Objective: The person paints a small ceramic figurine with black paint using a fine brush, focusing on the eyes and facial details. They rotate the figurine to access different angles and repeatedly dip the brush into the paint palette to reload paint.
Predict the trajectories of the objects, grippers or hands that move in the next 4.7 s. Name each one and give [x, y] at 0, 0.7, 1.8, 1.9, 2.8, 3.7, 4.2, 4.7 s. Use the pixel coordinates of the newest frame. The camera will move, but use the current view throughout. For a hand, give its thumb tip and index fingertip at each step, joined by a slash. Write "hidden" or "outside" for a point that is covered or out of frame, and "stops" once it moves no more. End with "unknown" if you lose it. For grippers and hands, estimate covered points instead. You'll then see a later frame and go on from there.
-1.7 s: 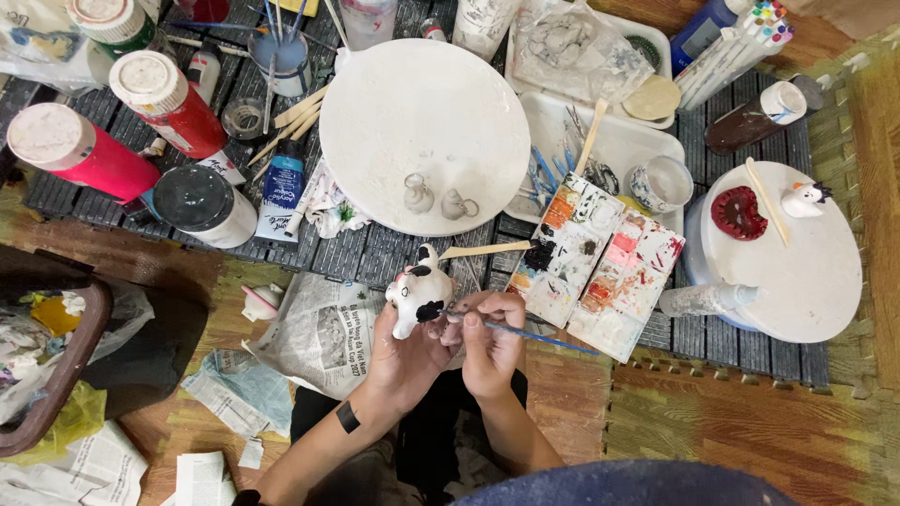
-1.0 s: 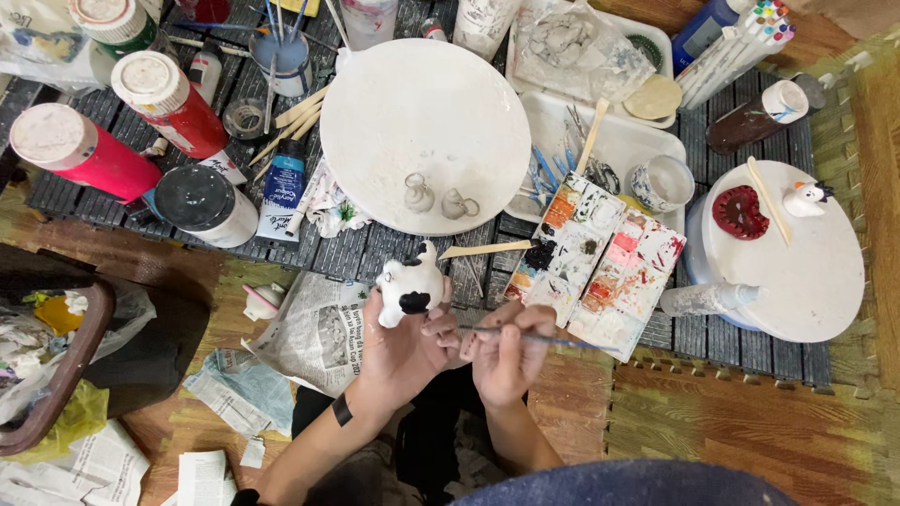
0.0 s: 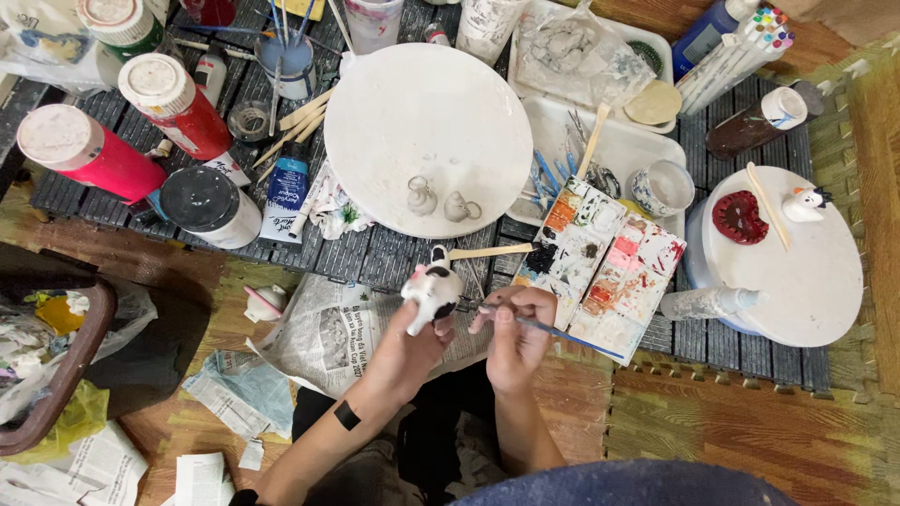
white cow figurine with black spots: [435, 291] [451, 307] stops
fine blue paintbrush: [548, 330] [555, 337] [559, 342] [559, 342] [562, 332] [566, 347] [566, 344] [570, 338]
left hand: [407, 302]/[436, 281] [424, 321]/[455, 303] [435, 317]/[463, 307] [435, 320]/[462, 306] [439, 319]/[462, 314] [436, 320]/[465, 309] stops
right hand: [506, 311]/[517, 300] [510, 326]/[508, 321] [502, 326]/[519, 321] [503, 326]/[520, 321] [518, 328]/[514, 320] [507, 331]/[505, 323] [510, 327]/[507, 318] [518, 327]/[511, 320]

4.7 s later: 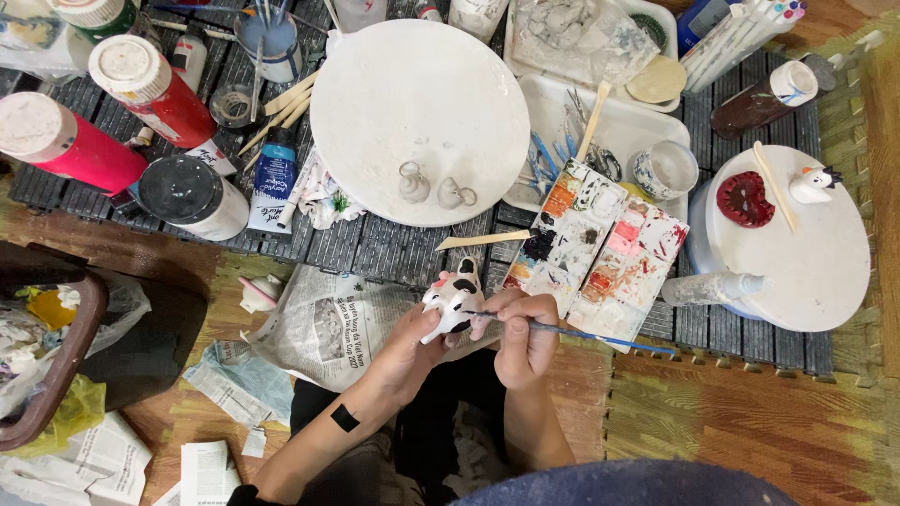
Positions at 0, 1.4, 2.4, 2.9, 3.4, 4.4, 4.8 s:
white cow figurine with black spots: [454, 299] [453, 298] [454, 298] [453, 296] [452, 297] [451, 296] [437, 284]
fine blue paintbrush: [568, 332] [568, 332] [567, 333] [566, 333] [567, 319] [571, 325] [582, 306]
left hand: [432, 311]/[464, 297] [434, 307]/[462, 296] [434, 309]/[462, 296] [431, 307]/[462, 293] [430, 306]/[460, 287] [426, 301]/[462, 293] [407, 282]/[444, 273]
right hand: [515, 320]/[507, 312] [515, 315]/[506, 310] [515, 315]/[505, 308] [511, 315]/[502, 309] [523, 310]/[510, 307] [532, 314]/[516, 310] [543, 285]/[536, 279]

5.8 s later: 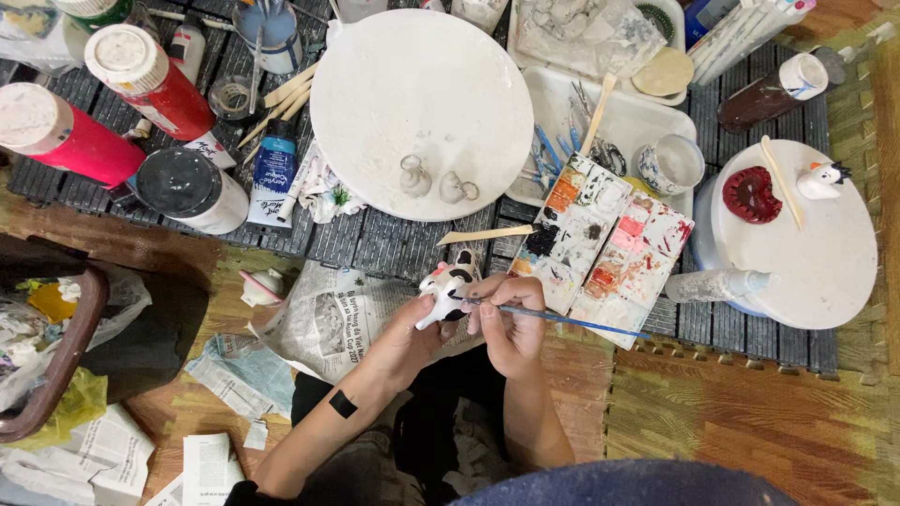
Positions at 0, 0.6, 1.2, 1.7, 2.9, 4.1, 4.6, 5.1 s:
white cow figurine with black spots: [449, 288] [428, 287] [373, 319] [354, 304] [392, 342] [396, 339] stops
fine blue paintbrush: [551, 318] [599, 315] [638, 287] [616, 277] [542, 352] [558, 368] stops
left hand: [422, 297]/[455, 281] [427, 323]/[430, 260] [404, 346]/[331, 313] [389, 330]/[310, 296] [419, 373]/[350, 328] [422, 374]/[364, 319] [427, 368]/[362, 319] [428, 368]/[364, 323]
right hand: [487, 301]/[497, 296] [545, 282]/[553, 281] [598, 262]/[598, 261] [572, 258]/[579, 259] [504, 345]/[499, 345] [495, 349]/[502, 343] stops

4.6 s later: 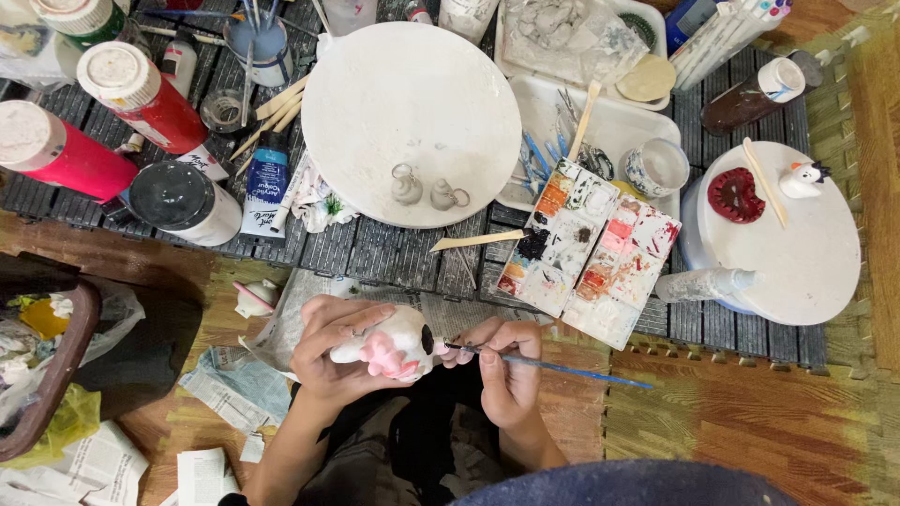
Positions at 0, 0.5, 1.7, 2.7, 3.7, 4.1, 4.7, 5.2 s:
white cow figurine with black spots: [391, 343] [393, 343] [398, 341] [399, 339] [401, 339] [400, 335] [429, 341] [418, 328]
fine blue paintbrush: [548, 365] [552, 365] [561, 365] [561, 362] [560, 360] [568, 351] [547, 339] [533, 314]
left hand: [420, 371]/[355, 324] [421, 371]/[356, 327] [419, 374]/[364, 324] [421, 371]/[364, 320] [421, 374]/[367, 319] [428, 371]/[363, 295] [395, 353]/[455, 313] [388, 325]/[432, 301]
right hand: [485, 350]/[492, 342] [489, 349]/[496, 344] [487, 348]/[495, 339] [487, 346]/[493, 339] [495, 344]/[499, 336] [518, 343]/[518, 335] [491, 337]/[495, 331] [513, 318]/[509, 313]

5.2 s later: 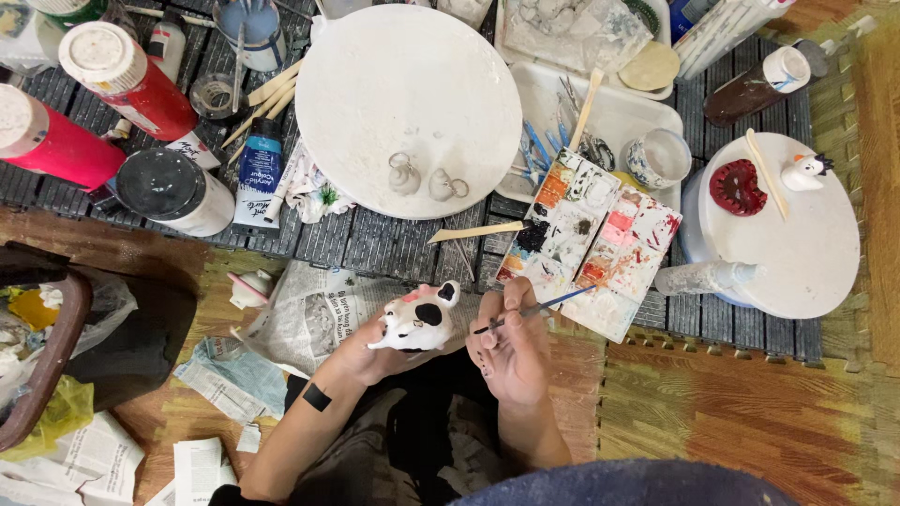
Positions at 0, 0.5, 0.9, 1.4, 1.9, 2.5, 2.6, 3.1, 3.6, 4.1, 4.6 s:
white cow figurine with black spots: [416, 322] [426, 327] [422, 338] [424, 340] [425, 339] [425, 338] [425, 338] [424, 338] [430, 330] [409, 327] [402, 340]
fine blue paintbrush: [534, 309] [544, 330] [531, 342] [528, 343] [530, 341] [528, 338] [528, 339] [528, 336] [550, 327] [571, 358] [553, 372]
left hand: [386, 319]/[431, 294] [390, 324]/[442, 297] [389, 350]/[451, 305] [388, 350]/[452, 307] [391, 351]/[452, 308] [390, 350]/[453, 307] [389, 350]/[453, 307] [391, 351]/[455, 307] [418, 373]/[434, 285] [440, 343]/[365, 330] [436, 351]/[357, 349]
right hand: [514, 313]/[510, 308] [485, 325]/[495, 322] [470, 346]/[484, 340] [467, 348]/[481, 342] [469, 346]/[482, 341] [471, 343]/[483, 338] [470, 343]/[483, 338] [469, 341]/[480, 337] [502, 328]/[509, 328] [515, 336]/[527, 335] [498, 350]/[507, 347]

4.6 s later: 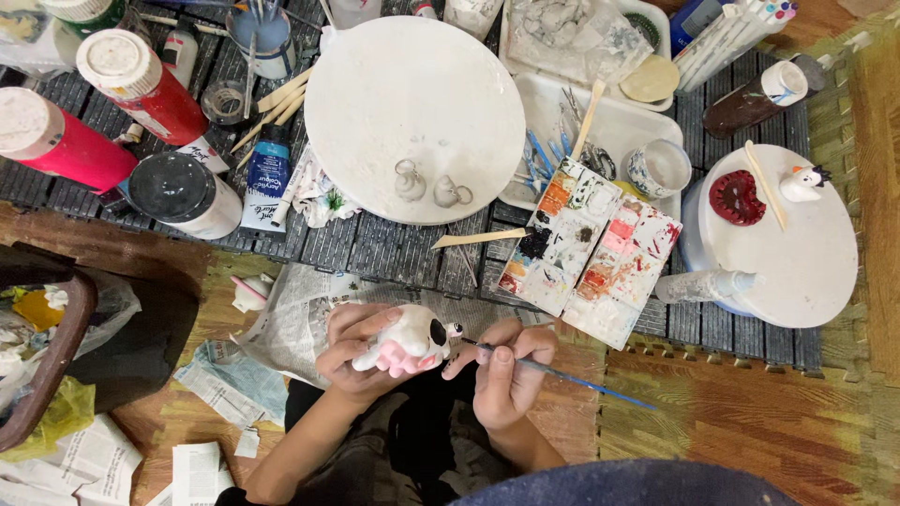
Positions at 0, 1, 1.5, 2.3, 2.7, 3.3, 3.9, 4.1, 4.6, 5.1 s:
white cow figurine with black spots: [408, 339] [415, 355] [416, 358] [415, 358] [414, 357] [413, 370] [412, 372] [412, 371] [403, 352] [393, 297]
fine blue paintbrush: [557, 372] [572, 370] [571, 369] [572, 366] [571, 361] [565, 366] [566, 361] [567, 360] [570, 348] [582, 343]
left hand: [441, 351]/[365, 347] [430, 364]/[367, 361] [429, 379]/[373, 362] [424, 384]/[371, 361] [424, 380]/[368, 362] [416, 398]/[365, 383] [416, 396]/[366, 384] [412, 399]/[364, 384] [431, 365]/[358, 356] [414, 336]/[357, 279]
right hand: [503, 351]/[512, 348] [510, 349]/[521, 348] [505, 349]/[519, 349] [506, 349]/[517, 347] [505, 346]/[516, 343] [505, 349]/[517, 347] [502, 351]/[514, 346] [502, 348]/[514, 345] [523, 342]/[529, 342] [543, 328]/[545, 324]

